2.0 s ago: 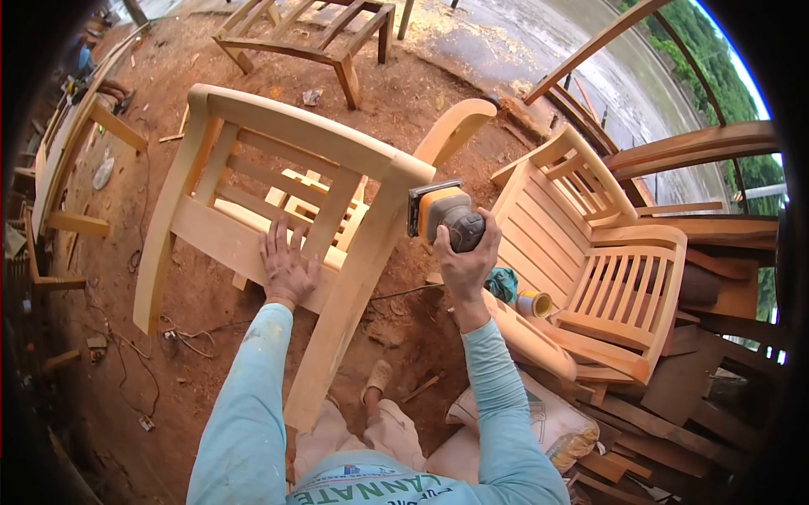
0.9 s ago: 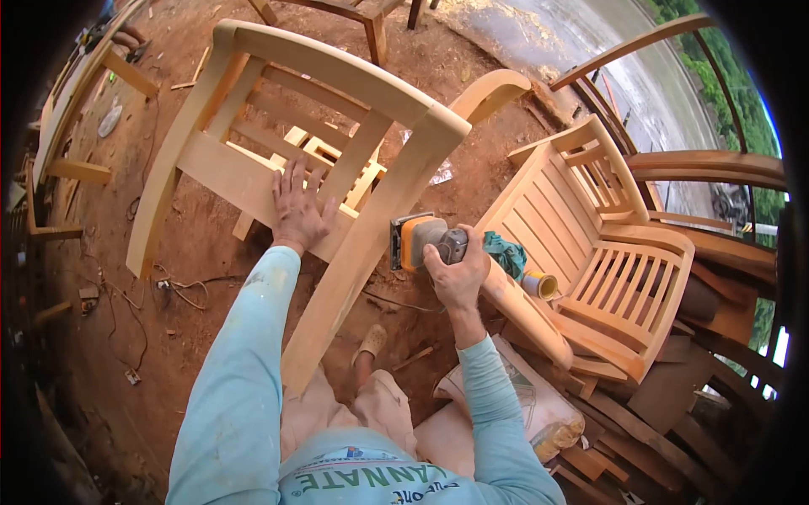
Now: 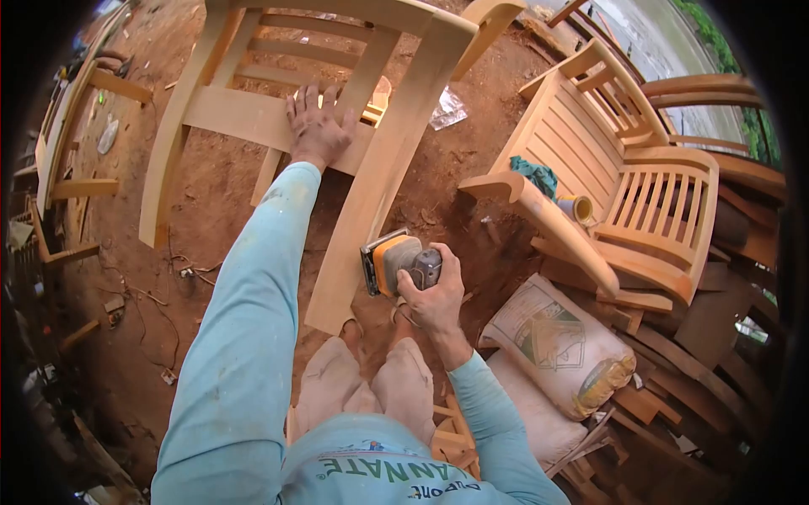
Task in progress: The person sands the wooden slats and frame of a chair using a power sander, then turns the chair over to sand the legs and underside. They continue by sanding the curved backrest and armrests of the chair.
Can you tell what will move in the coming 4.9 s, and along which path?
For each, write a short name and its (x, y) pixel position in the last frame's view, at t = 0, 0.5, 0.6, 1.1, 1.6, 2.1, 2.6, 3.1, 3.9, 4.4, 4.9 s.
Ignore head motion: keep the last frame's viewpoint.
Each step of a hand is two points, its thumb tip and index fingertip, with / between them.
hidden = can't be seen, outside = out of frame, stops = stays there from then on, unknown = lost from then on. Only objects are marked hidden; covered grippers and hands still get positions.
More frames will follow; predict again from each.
orange and grey power sander: (398, 264) (373, 323) (370, 331) (367, 359) (373, 322) (432, 171) (494, 215) (488, 281) (478, 221) (359, 87) (362, 98)
left hand: (348, 111)/(331, 86) (350, 110)/(331, 84) (350, 109)/(331, 83) (351, 108)/(333, 81) (351, 110)/(331, 83) (350, 112)/(332, 87) (350, 149)/(325, 118) (377, 251)/(350, 212) (231, 135)/(222, 114) (173, 164)/(151, 144) (170, 161)/(149, 143)
right hand: (404, 274)/(433, 246) (375, 337)/(405, 316) (371, 346)/(401, 326) (367, 372)/(397, 356) (374, 331)/(405, 319) (446, 165)/(481, 171) (513, 225)/(526, 222) (506, 282)/(517, 278) (517, 250)/(515, 198) (380, 57)/(373, 46) (372, 67)/(364, 62)

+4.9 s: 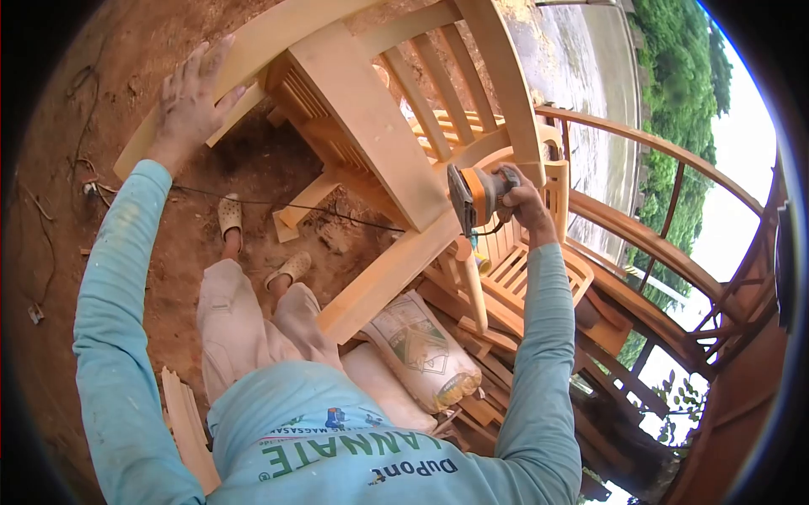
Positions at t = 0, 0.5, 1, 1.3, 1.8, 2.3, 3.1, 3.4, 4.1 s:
orange and grey power sander: (479, 197) (472, 196) (469, 192) (466, 185) (455, 166) (439, 134) (403, 76) (400, 72) (386, 45)
right hand: (510, 196)/(495, 170) (503, 197)/(486, 172) (498, 190)/(481, 167) (494, 182)/(478, 160) (481, 160)/(468, 139) (462, 126)/(451, 104) (426, 65)/(420, 50) (426, 62)/(419, 46) (409, 29)/(405, 19)

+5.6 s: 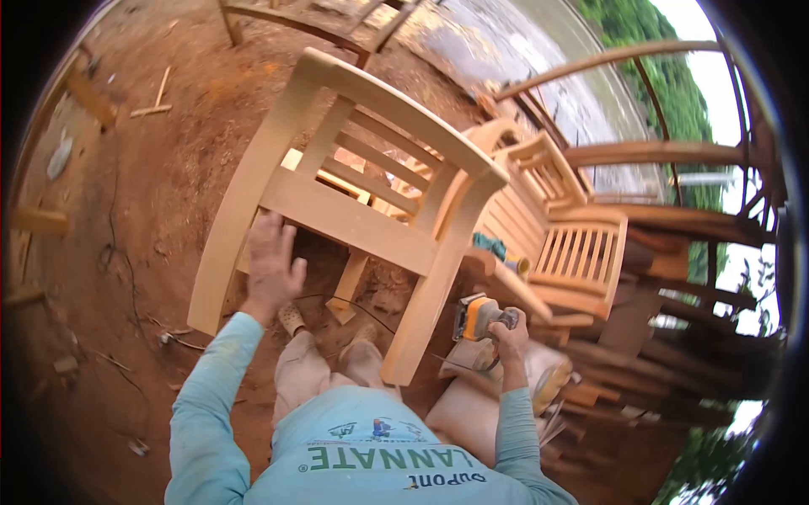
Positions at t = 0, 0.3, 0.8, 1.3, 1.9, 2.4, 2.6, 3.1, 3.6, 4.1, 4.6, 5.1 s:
orange and grey power sander: (480, 318) (470, 367) (459, 375) (444, 378) (429, 368) (429, 366) (438, 343) (470, 269) (507, 195) (483, 256) (445, 280) (458, 270)
left hand: (301, 263)/(288, 223) (381, 253)/(378, 209) (389, 263)/(403, 221) (386, 246)/(389, 227) (436, 270)/(412, 232) (431, 270)/(406, 221) (425, 268)/(399, 219) (423, 269)/(398, 220) (428, 269)/(401, 222) (429, 270)/(401, 222) (450, 225)/(431, 203) (452, 227)/(436, 204)
right hand: (494, 326)/(505, 312) (482, 374)/(492, 365) (470, 382)/(478, 377) (457, 385)/(459, 379) (442, 371)/(436, 360) (437, 371)/(431, 357) (448, 347)/(440, 334) (481, 272)/(475, 261) (523, 200)/(512, 192) (497, 259)/(492, 248) (456, 283)/(449, 277) (463, 274)/(463, 266)

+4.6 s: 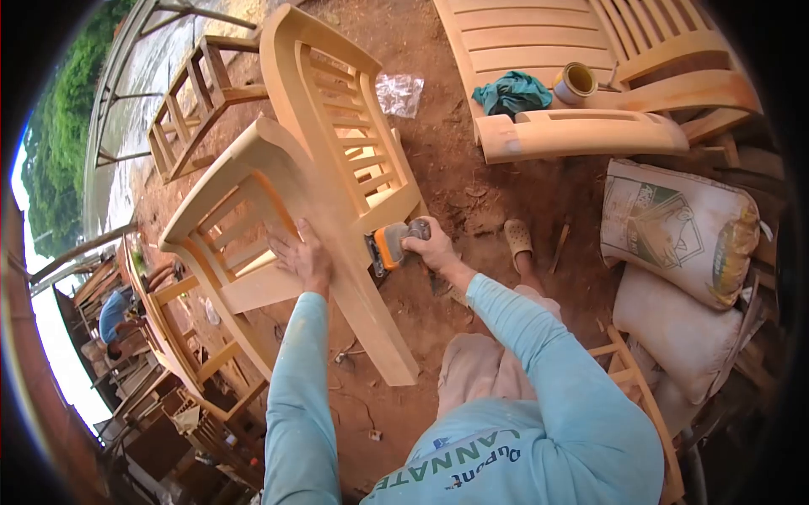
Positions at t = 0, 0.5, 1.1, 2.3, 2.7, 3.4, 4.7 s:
orange and grey power sander: (393, 245) (381, 233) (388, 226) (384, 227) (384, 227) (385, 230) (381, 233)
right hand: (404, 242)/(417, 222) (389, 235)/(406, 208) (394, 227)/(411, 205) (391, 226)/(406, 205) stops

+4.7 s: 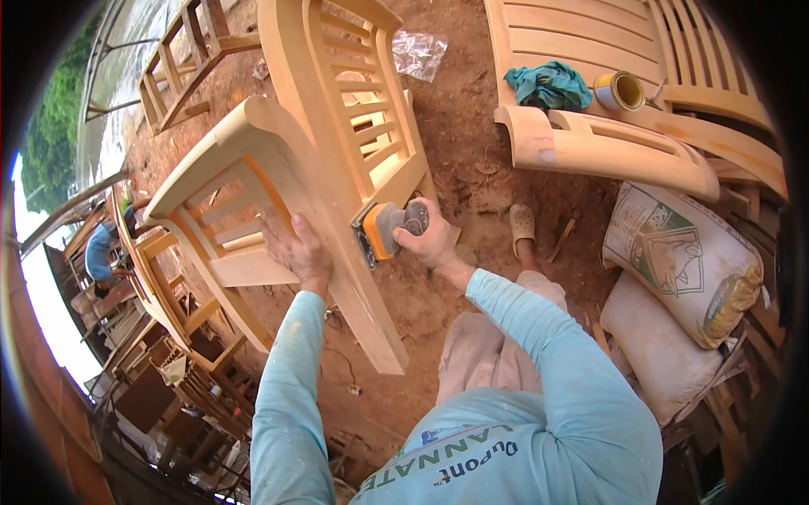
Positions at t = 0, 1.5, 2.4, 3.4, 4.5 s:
orange and grey power sander: (387, 230) (373, 194) (370, 180) (370, 182) (326, 65)
right hand: (396, 230)/(414, 203) (382, 191)/(401, 166) (380, 177)/(401, 157) (381, 179)/(402, 158) (332, 53)/(355, 43)

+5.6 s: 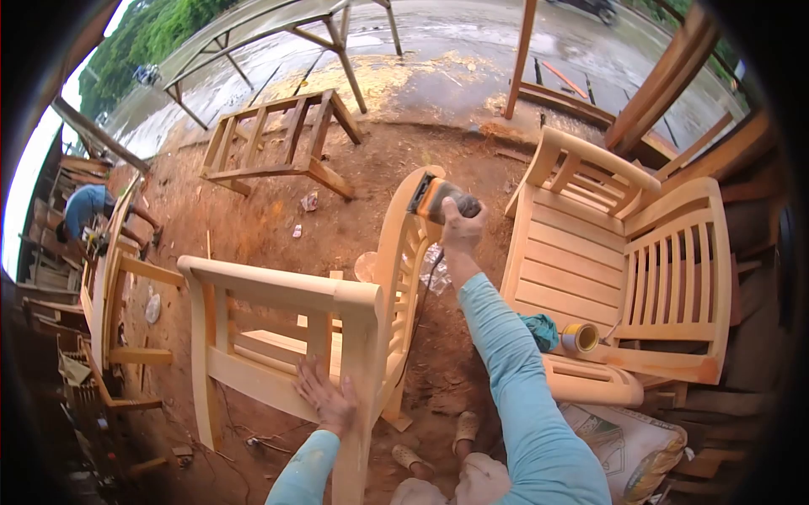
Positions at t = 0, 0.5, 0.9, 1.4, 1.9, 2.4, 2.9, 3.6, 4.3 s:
orange and grey power sander: (440, 201) (431, 170) (394, 180) (360, 257) (375, 217) (366, 268) (375, 210) (362, 248) (430, 164)
left hand: (347, 379)/(314, 357) (348, 379)/(313, 357) (347, 379)/(312, 356) (348, 378)/(310, 357) (345, 379)/(310, 357) (339, 371)/(308, 355) (327, 350)/(300, 348) stops
right hand: (448, 198)/(473, 201) (426, 159)/(454, 137) (392, 178)/(401, 140) (373, 275)/(357, 232) (379, 225)/(376, 178) (382, 286)/(357, 248) (384, 219)/(372, 179) (374, 256)/(356, 221) (427, 162)/(443, 126)

